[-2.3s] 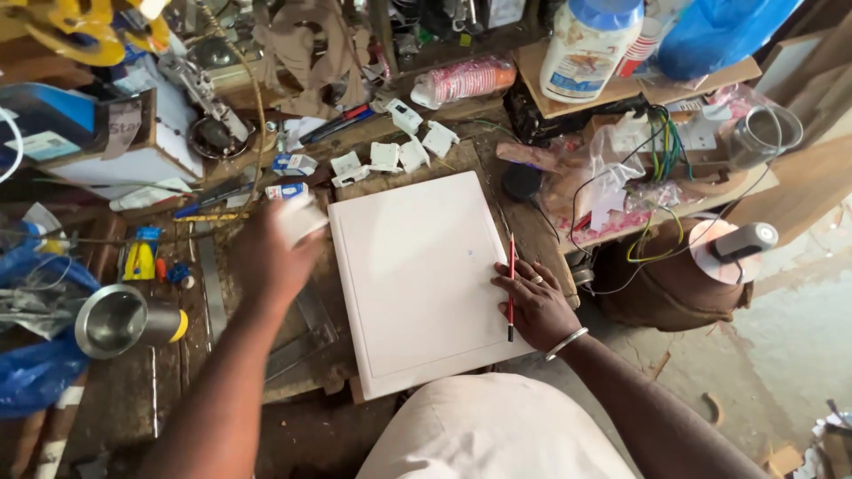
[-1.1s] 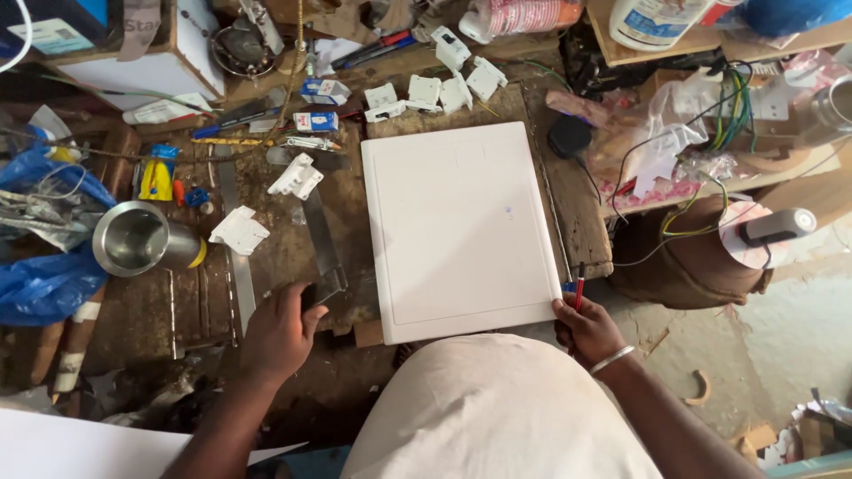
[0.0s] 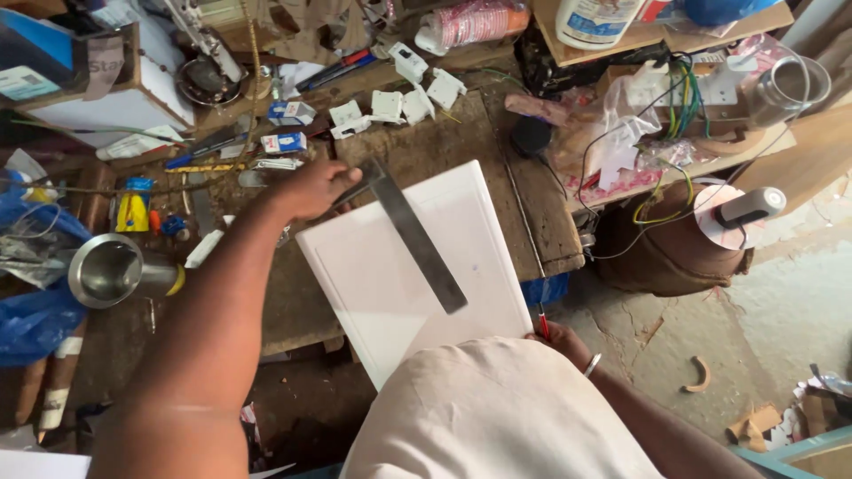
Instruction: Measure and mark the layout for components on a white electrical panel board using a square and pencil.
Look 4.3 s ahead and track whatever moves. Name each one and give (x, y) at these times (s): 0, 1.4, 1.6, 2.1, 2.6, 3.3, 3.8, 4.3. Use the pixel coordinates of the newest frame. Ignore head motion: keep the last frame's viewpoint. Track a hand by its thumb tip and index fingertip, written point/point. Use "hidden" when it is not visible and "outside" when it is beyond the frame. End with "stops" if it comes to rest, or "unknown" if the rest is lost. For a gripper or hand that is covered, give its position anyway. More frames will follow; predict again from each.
white electrical panel board: (415, 273) (419, 269) (419, 269) (423, 268) (420, 255) (413, 264) stops
metal try square: (414, 237) (436, 228) (436, 226) (441, 226) (437, 226) stops
red pencil: (543, 323) (543, 322) (542, 322) (548, 321) (600, 272) (504, 209) (495, 203) (495, 203)
left hand: (359, 172)/(352, 189) (402, 179)/(378, 181) (404, 177)/(384, 170) (405, 177)/(383, 181) (402, 176)/(375, 182) stops
right hand: (526, 336)/(526, 339) (530, 342)/(529, 340) (530, 342)/(530, 341) (535, 338)/(531, 336) (610, 269)/(598, 253) (517, 203)/(514, 201) (506, 201)/(510, 197) (506, 198)/(511, 194)

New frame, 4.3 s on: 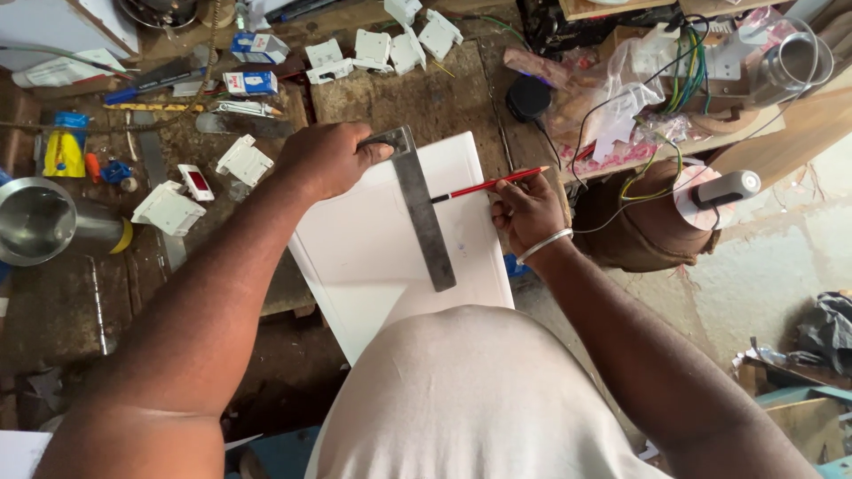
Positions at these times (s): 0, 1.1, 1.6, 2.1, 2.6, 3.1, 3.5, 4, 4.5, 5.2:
red pencil: (490, 185) (513, 264) (517, 217) (494, 198) (534, 252) (524, 286) (509, 283) (505, 292) (475, 231) (486, 264)
right hand: (502, 181)/(508, 177) (527, 263)/(529, 256) (530, 218)/(539, 212) (507, 196)/(515, 192) (544, 241)/(536, 202) (496, 288)/(489, 280) (483, 286)/(474, 279) (482, 291)/(471, 281) (451, 220)/(442, 209) (462, 253)/(455, 246)

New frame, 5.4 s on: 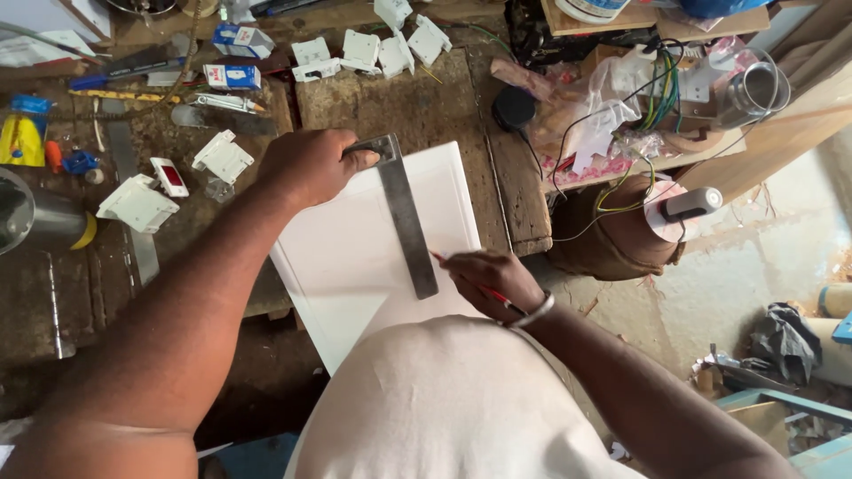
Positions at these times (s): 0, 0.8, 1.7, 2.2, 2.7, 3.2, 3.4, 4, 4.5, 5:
red pencil: (479, 285) (503, 281) (470, 249) (501, 239) (491, 256) (487, 259) (488, 266) stops
right hand: (456, 276)/(447, 266) (479, 278)/(467, 261) (465, 269)/(457, 226) (511, 233)/(500, 212) (517, 243)/(511, 239) (505, 253)/(512, 250) (504, 258)/(515, 253) (506, 264)/(527, 248) stops

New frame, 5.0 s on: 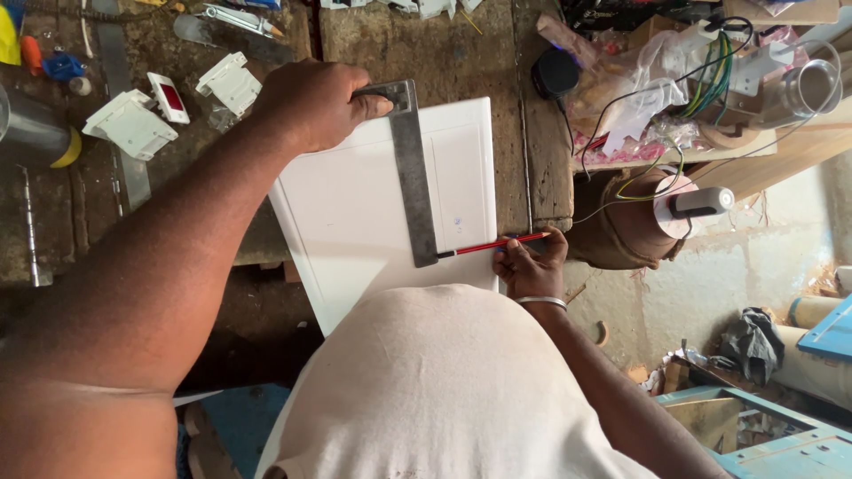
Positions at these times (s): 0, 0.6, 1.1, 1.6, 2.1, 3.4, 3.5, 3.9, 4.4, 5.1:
red pencil: (494, 245) (496, 245) (503, 186) (489, 158) (451, 204) (426, 223) (425, 177) (432, 252) (428, 164) (557, 305)
right hand: (515, 243)/(538, 230) (516, 244)/(539, 230) (526, 184)/(557, 169) (511, 157)/(544, 140) (477, 188)/(472, 157) (409, 227)/(405, 223) (403, 176)/(392, 163) (415, 252)/(408, 245) (404, 173)/(393, 160) (521, 296)/(516, 290)

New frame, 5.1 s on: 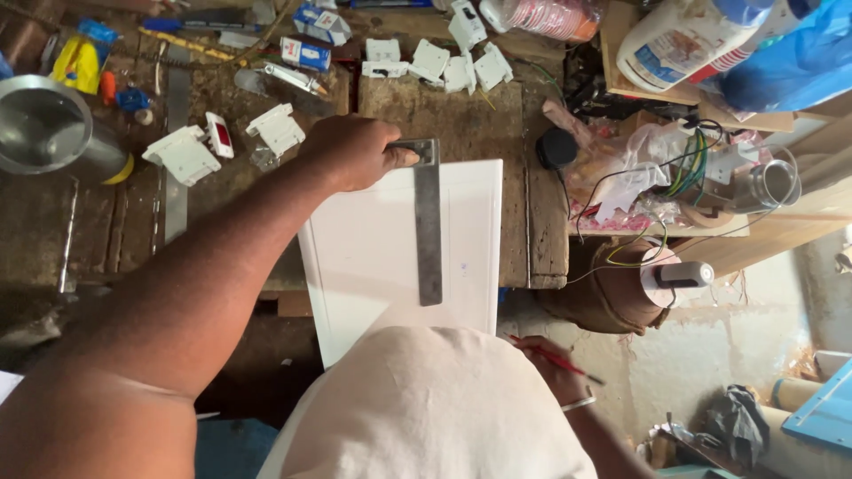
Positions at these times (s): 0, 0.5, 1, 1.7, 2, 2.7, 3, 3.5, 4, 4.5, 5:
white electrical panel board: (402, 261) (405, 248) (411, 215) (413, 198) (403, 194) (379, 201) stops
metal try square: (427, 224) (421, 153) (299, 118) (403, 254) (412, 248) (411, 253) (413, 250) stops
red pencil: (556, 361) (526, 357) (522, 333) (500, 296) (495, 298) (479, 292) (478, 292) (501, 294) (531, 320) (518, 287) (503, 289)
left hand: (415, 162)/(384, 152) (358, 105)/(354, 121) (299, 181)/(273, 166) (373, 332)/(392, 299) (378, 322)/(407, 295) (388, 338)/(410, 275) (386, 342)/(412, 275) (383, 335)/(413, 273) (381, 336)/(414, 275) (384, 331)/(414, 273) (386, 326)/(417, 272)
right hand: (522, 349)/(517, 344) (492, 336)/(486, 334) (489, 307)/(476, 301) (475, 319)/(486, 272) (477, 310)/(481, 270) (462, 308)/(461, 273) (460, 307)/(461, 271) (502, 298)/(497, 264) (539, 321)/(559, 279) (514, 291)/(520, 282) (508, 291)/(512, 287)

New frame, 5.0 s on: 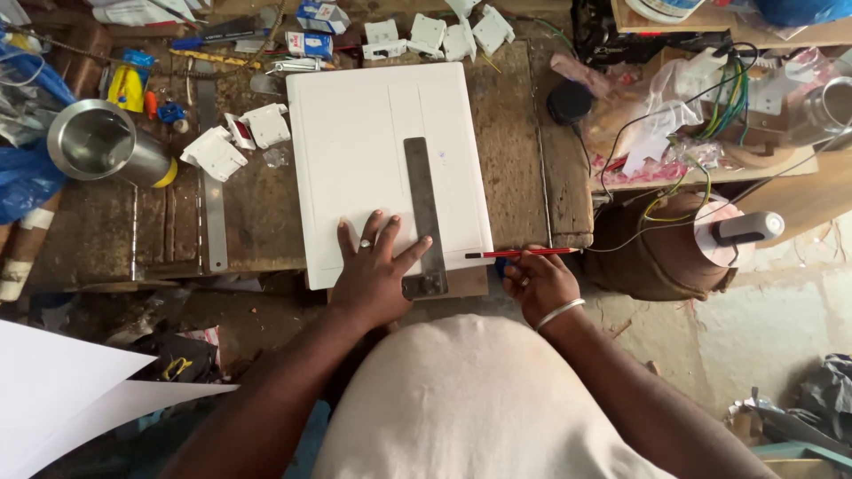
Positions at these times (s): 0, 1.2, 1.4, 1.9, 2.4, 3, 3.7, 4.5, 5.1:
red pencil: (522, 253) (515, 254) (515, 255) (515, 259) (498, 258) (501, 257) (501, 256) (501, 255) (494, 169)
left hand: (405, 297)/(428, 242) (410, 301)/(429, 243) (412, 302)/(429, 243) (404, 300)/(428, 243) (413, 302)/(429, 242) (414, 301)/(429, 244) (416, 301)/(432, 243) (421, 304)/(430, 240) (408, 298)/(429, 242)
right hand: (527, 254)/(531, 249) (528, 252)/(529, 250) (531, 251)/(529, 252) (533, 256)/(534, 252) (516, 254)/(523, 254) (517, 253)/(524, 254) (517, 253)/(524, 254) (515, 249)/(524, 252) (506, 162)/(512, 164)

